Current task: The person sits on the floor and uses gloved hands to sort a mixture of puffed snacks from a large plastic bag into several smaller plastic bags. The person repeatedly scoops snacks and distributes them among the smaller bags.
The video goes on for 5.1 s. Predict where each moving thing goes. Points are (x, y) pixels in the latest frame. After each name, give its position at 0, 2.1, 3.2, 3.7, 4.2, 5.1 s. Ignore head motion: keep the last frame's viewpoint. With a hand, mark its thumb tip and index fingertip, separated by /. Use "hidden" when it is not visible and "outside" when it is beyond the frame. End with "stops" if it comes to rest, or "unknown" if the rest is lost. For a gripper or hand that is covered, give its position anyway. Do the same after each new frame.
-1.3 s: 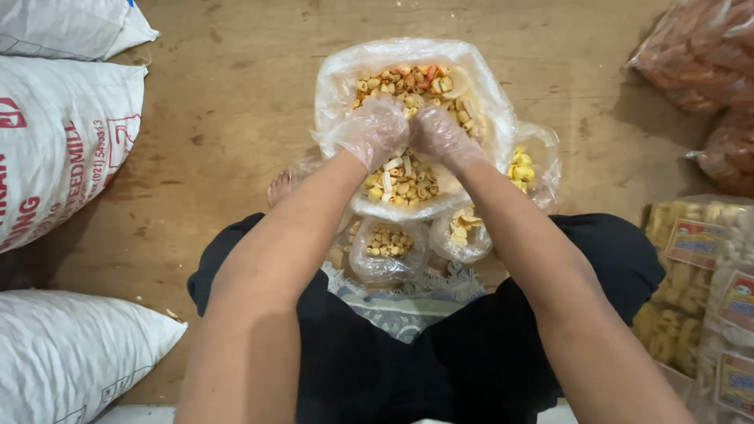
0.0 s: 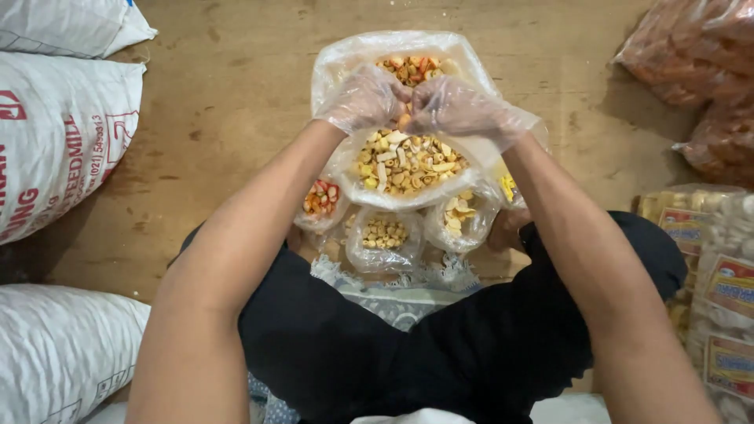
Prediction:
handful of puffed snacks: (405, 114) (415, 69) (398, 123) (399, 120) (404, 117) (414, 111)
left hand: (399, 121)/(406, 115) (434, 78)/(431, 93) (394, 140)/(375, 148) (401, 121)/(403, 141) (371, 166)/(359, 168) (411, 124)/(392, 141)
right hand: (411, 133)/(420, 130) (438, 69)/(424, 78) (406, 129)/(393, 114) (408, 132)/(397, 109) (401, 127)/(393, 109) (412, 123)/(412, 103)

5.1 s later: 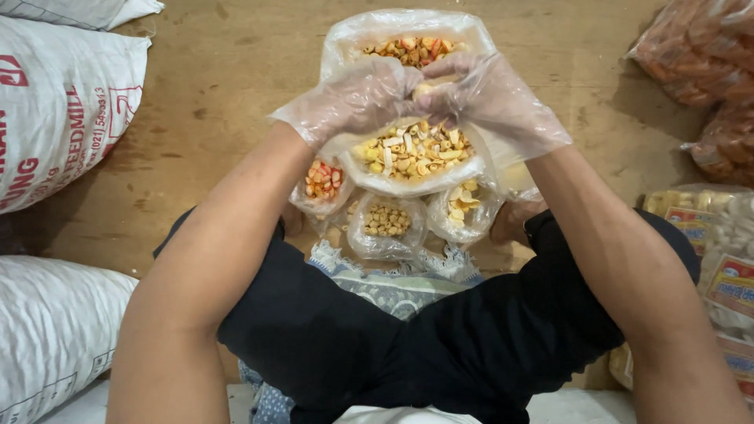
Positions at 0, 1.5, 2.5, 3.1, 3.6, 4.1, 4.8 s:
left hand: (418, 104)/(398, 121) (401, 152)/(397, 162) (407, 161)/(405, 168) (409, 165)/(403, 170) (407, 160)/(400, 170) (403, 153)/(395, 161) (390, 213)/(391, 209)
right hand: (421, 101)/(421, 81) (428, 141)/(428, 147) (431, 162)/(434, 163) (426, 157)/(431, 157) (419, 157)/(432, 162) (430, 148)/(435, 164) (426, 211)/(420, 203)

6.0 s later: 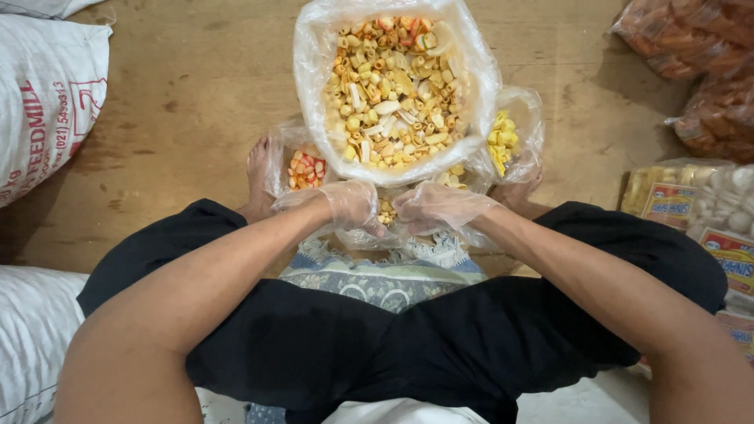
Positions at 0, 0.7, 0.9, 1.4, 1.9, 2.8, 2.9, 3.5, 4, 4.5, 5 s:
left hand: (382, 239)/(363, 230) (361, 124)/(364, 133) (363, 123)/(354, 129) (353, 145)/(346, 145) (418, 116)/(412, 115) (365, 121)/(366, 127) (362, 121)/(349, 131) (369, 132)/(375, 137) (454, 109)/(453, 103) (411, 102)/(405, 128) (404, 115)/(410, 115)
right hand: (409, 237)/(410, 227) (423, 155)/(406, 136) (430, 130)/(410, 108) (456, 139)/(444, 119) (459, 128)/(444, 91) (573, 130)/(535, 131) (573, 132)/(541, 120) (512, 126)/(496, 109) (438, 110)/(416, 81) (503, 109)/(493, 114) (472, 110)/(491, 127)

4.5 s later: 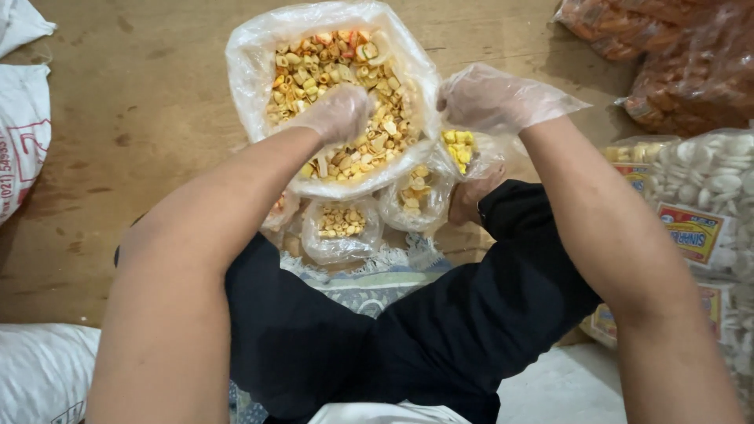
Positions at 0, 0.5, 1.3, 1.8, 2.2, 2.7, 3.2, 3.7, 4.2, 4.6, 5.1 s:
left hand: (361, 110)/(357, 136) (356, 124)/(362, 123) (423, 117)/(424, 117) (349, 145)/(342, 149) (358, 140)/(350, 148) (426, 102)/(423, 110) (408, 100)/(401, 106) (327, 142)/(310, 157) (330, 148)/(325, 160) (362, 128)/(348, 142) (395, 108)/(392, 108)
right hand: (448, 109)/(440, 114) (418, 113)/(440, 128) (428, 118)/(458, 126) (478, 128)/(499, 129) (495, 116)/(476, 99) (403, 124)/(440, 108) (409, 106)/(457, 111) (469, 123)/(501, 127) (482, 144)/(511, 150) (472, 132)/(511, 127) (387, 124)/(406, 121)

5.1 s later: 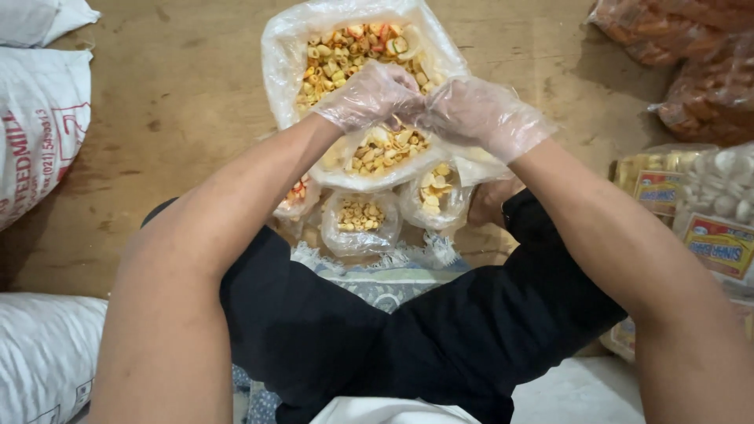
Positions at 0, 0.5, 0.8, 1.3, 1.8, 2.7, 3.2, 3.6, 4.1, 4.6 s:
left hand: (423, 105)/(420, 105) (389, 123)/(383, 129) (359, 123)/(341, 132) (367, 159)/(360, 162) (400, 147)/(392, 153) (372, 162)/(361, 157) (363, 198)/(359, 192) (333, 187)/(328, 183) (341, 171)/(334, 168) (337, 160)/(331, 159)
right hand: (414, 120)/(432, 118) (401, 155)/(423, 151) (431, 174)/(443, 187) (473, 181)/(474, 177) (469, 182)/(479, 173) (448, 130)/(460, 137) (435, 121)/(439, 128) (431, 129)/(436, 136) (430, 128)/(434, 136) (398, 147)/(399, 150)

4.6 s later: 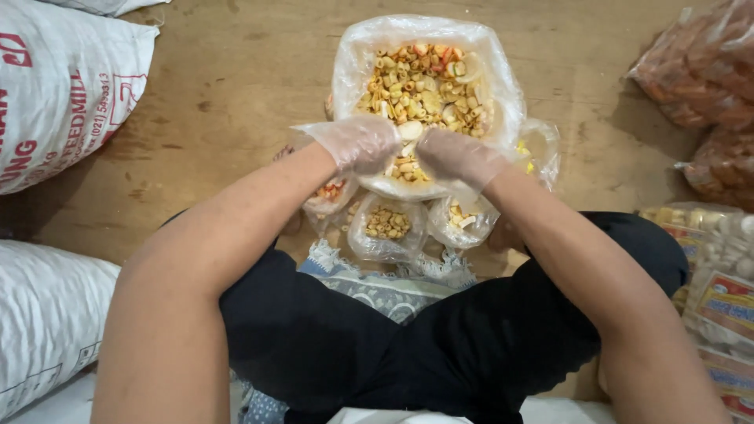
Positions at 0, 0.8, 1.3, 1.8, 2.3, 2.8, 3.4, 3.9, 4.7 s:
left hand: (375, 167)/(370, 165) (389, 160)/(395, 148) (410, 148)/(402, 151) (429, 143)/(430, 133) (406, 168)/(414, 151) (391, 164)/(388, 171) (403, 166)/(393, 162) (449, 171)/(437, 170) (421, 139)/(414, 144)
right hand: (438, 164)/(437, 167) (396, 236)/(395, 235) (401, 226)/(407, 240) (434, 202)/(444, 187) (463, 185)/(481, 187) (494, 192)/(494, 198) (492, 193)/(492, 207) (460, 162)/(456, 176) (460, 206)/(474, 199)

